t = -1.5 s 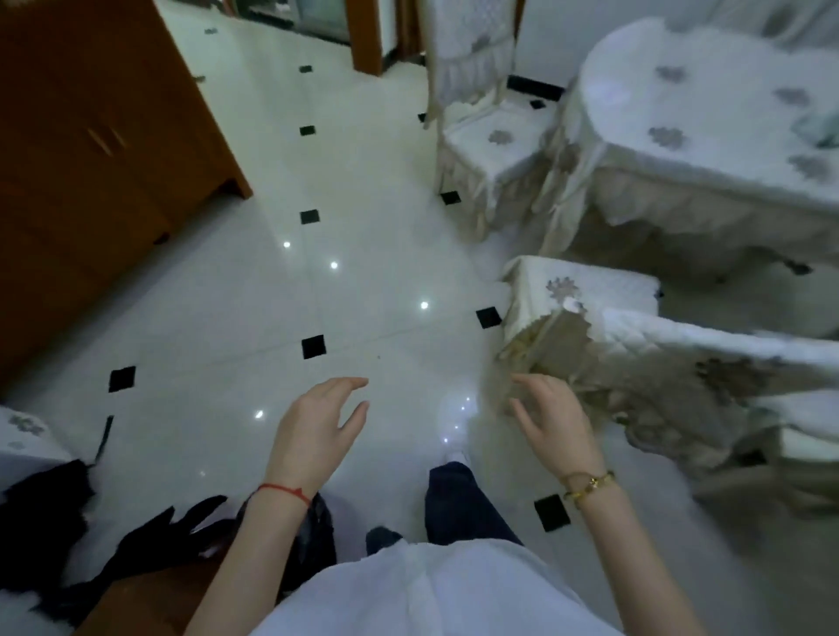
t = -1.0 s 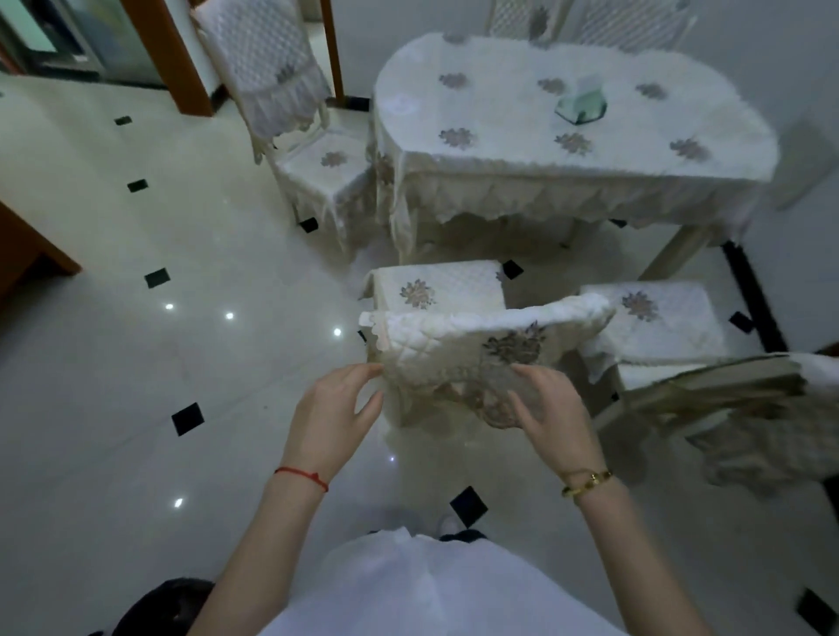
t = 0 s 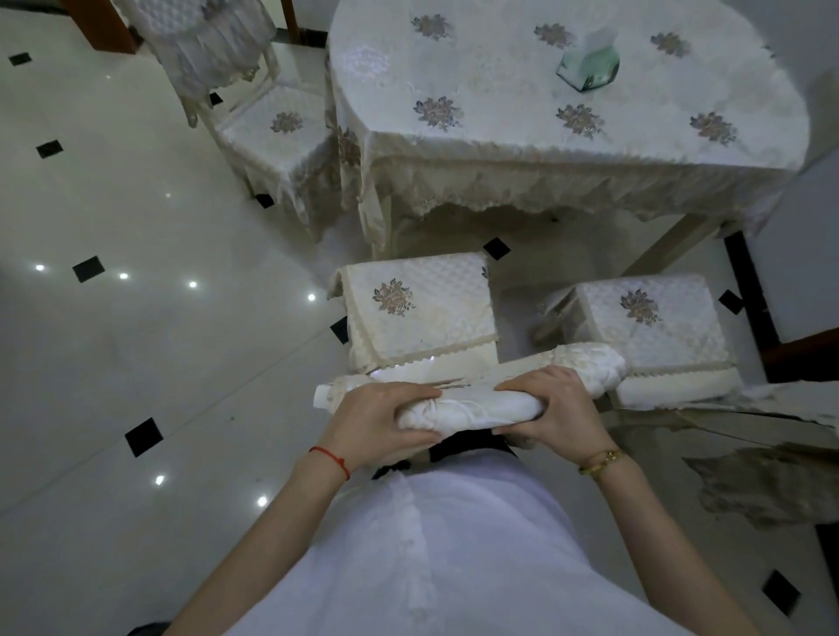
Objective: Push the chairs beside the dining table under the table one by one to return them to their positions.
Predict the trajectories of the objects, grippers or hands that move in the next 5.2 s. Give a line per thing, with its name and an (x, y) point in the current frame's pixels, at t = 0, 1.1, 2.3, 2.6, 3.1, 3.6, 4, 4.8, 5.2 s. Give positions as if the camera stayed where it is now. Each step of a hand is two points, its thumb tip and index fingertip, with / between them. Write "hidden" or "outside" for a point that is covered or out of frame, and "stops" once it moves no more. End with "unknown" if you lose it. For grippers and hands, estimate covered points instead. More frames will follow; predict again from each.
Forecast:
chair with white quilted floral cover: (446, 374) (464, 329) (473, 329) (477, 317) (476, 281) (470, 262) (462, 252) (461, 236) (461, 236)
left hand: (443, 436)/(442, 391) (454, 331)/(456, 303) (487, 326)/(495, 299) (488, 301)/(494, 277) (484, 232)/(489, 208) (471, 180)/(472, 162) (463, 158)/(467, 140) (458, 176)/(463, 148) (483, 296)/(494, 272)
right hand: (491, 427)/(497, 390) (504, 328)/(515, 308) (544, 333)/(549, 313) (538, 314)/(547, 290) (529, 234)/(537, 222) (511, 186)/(522, 177) (501, 159)/(510, 154) (537, 217)/(549, 198) (597, 375)/(613, 355)

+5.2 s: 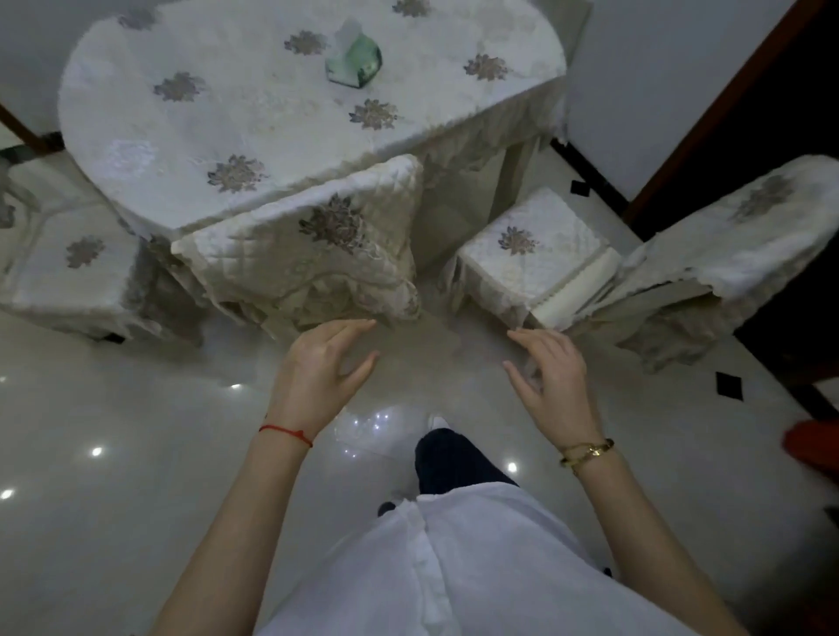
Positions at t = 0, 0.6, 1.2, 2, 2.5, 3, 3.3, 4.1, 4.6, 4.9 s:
chair with white quilted floral cover: (629, 282) (629, 282) (629, 282) (629, 282) (609, 279) (623, 275) (606, 262) (529, 213) (498, 190) (487, 174)
left hand: (372, 356)/(368, 326) (730, 440)/(703, 409) outside outside (816, 244)/(777, 229) (821, 235)/(783, 225) (769, 220)/(744, 208) (618, 138)/(593, 136) (548, 104)/(531, 97) (532, 89)/(515, 83)
right hand: (509, 363)/(512, 336) outside outside outside (827, 223)/(800, 205) outside/(803, 202) (815, 191)/(782, 183) (647, 120)/(631, 120) (577, 85)/(563, 88) (562, 70)/(547, 71)

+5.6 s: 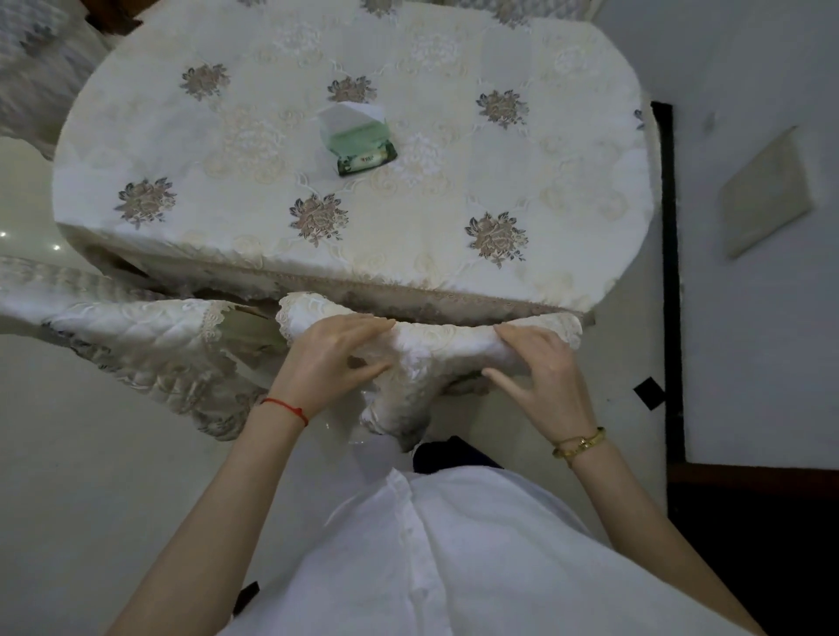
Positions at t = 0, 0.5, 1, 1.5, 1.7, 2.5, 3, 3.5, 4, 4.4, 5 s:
chair with white quilted floral cover: (430, 354) (487, 99) stops
left hand: (388, 364)/(390, 323) (448, 503)/(455, 464) (644, 561)/(649, 527) (766, 455)/(753, 421) (763, 357)/(753, 331) (796, 81)/(785, 75) outside outside outside outside outside
right hand: (485, 369)/(498, 331) (597, 561)/(616, 530) outside outside outside outside (826, 2)/outside outside outside outside outside

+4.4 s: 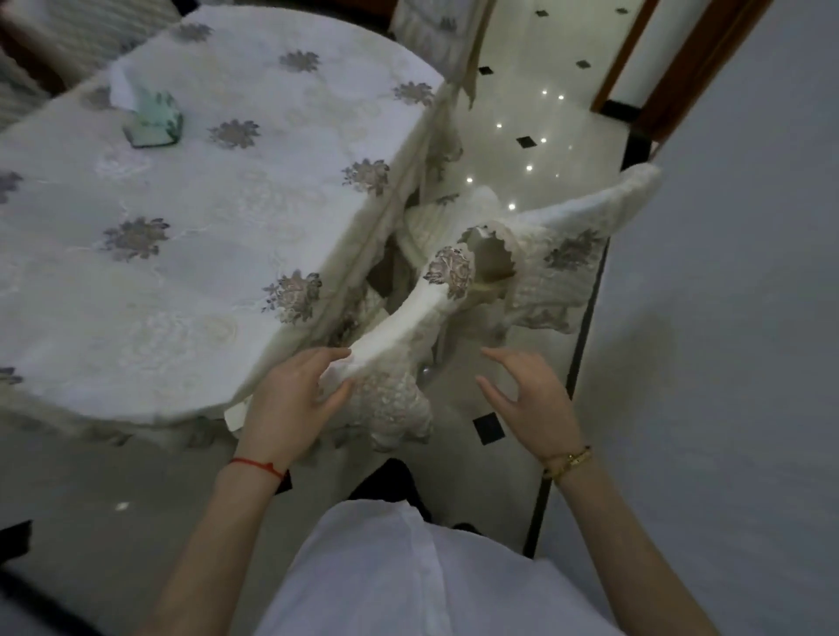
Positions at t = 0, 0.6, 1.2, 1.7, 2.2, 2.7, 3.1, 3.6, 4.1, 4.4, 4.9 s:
chair with white quilted floral cover: (380, 348) (374, 352) (373, 354) (374, 319) (351, 293) (351, 291) (361, 304) stops
left hand: (352, 383)/(350, 357) (375, 357)/(351, 341) (380, 350)/(351, 341) (391, 313)/(360, 311) (364, 279)/(336, 282) (369, 273)/(336, 274) (385, 279)/(355, 263) (487, 265)/(475, 247) (566, 227)/(562, 204) (584, 222)/(569, 195) (595, 211)/(571, 201)
right hand: (480, 378)/(486, 354) (420, 318)/(408, 293) (421, 317)/(406, 301) (417, 279)/(398, 266) (386, 243)/(365, 239) (386, 240)/(364, 236) (424, 227)/(410, 212) (567, 257)/(561, 236) (649, 220)/(656, 197) (638, 197)/(624, 177) (624, 201)/(605, 188)

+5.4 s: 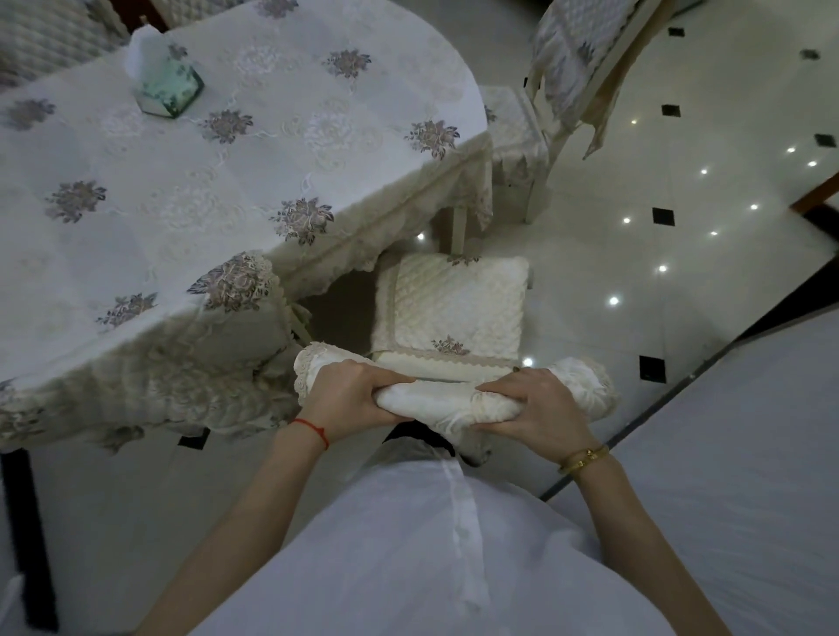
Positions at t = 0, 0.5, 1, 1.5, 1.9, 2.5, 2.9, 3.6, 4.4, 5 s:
chair with white quilted floral cover: (450, 374) (434, 373) (418, 360) (417, 355) (423, 331) (414, 283) (412, 261) (384, 260) (382, 260) (358, 290)
left hand: (412, 411)/(415, 379) (408, 414)/(403, 384) (395, 398)/(389, 369) (399, 381)/(388, 356) (409, 333)/(400, 310) (404, 247)/(392, 227) (398, 203)/(385, 193) (369, 203)/(354, 183) (364, 204)/(345, 176) (514, 146)/(505, 133)
right hand: (470, 424)/(477, 391) (469, 414)/(468, 377) (455, 387)/(448, 350) (457, 366)/(450, 338) (463, 309)/(456, 288) (444, 222)/(437, 208) (439, 188)/(428, 177) (409, 178)/(397, 166) (405, 174)/(396, 149) (607, 155)/(606, 139)

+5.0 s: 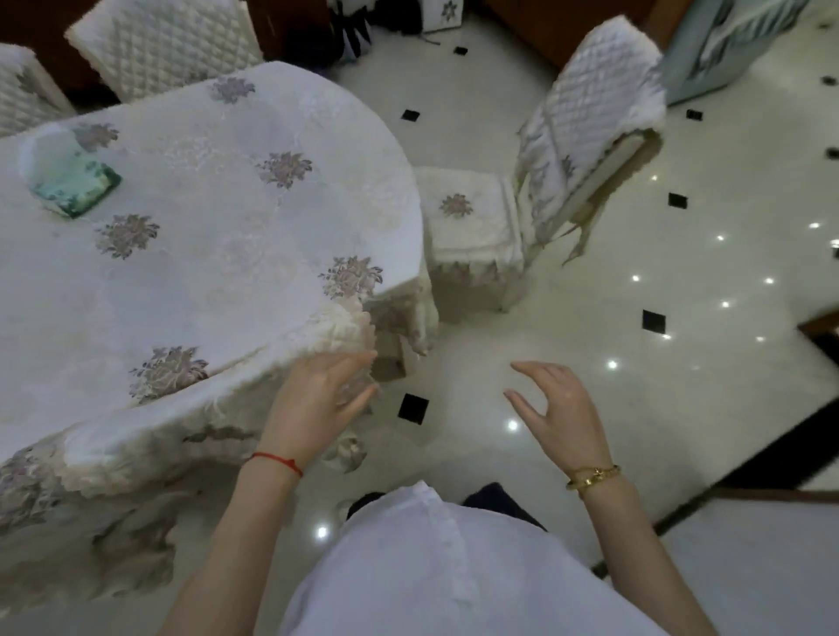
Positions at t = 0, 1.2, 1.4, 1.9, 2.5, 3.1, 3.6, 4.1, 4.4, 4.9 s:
chair with white quilted floral cover: (537, 184) (537, 184) (537, 184) (537, 184) (537, 184) (536, 179) (524, 173) (474, 169) (457, 176) (458, 176)
left hand: (376, 385)/(373, 359) (776, 140)/(777, 133) (770, 123)/(769, 117) (745, 46)/(734, 42) (687, 46)/(666, 47) (660, 69)/(636, 82) (635, 57)/(612, 75) (579, 36)/(556, 59) (553, 47)/(533, 67) (549, 53)/(530, 70)
right hand: (509, 394)/(513, 369) outside outside (791, 48)/(782, 41) (680, 20)/(663, 7) (636, 62)/(619, 61) (612, 45)/(601, 49) (546, 36)/(534, 47) (520, 46)/(509, 50) (527, 36)/(509, 51)

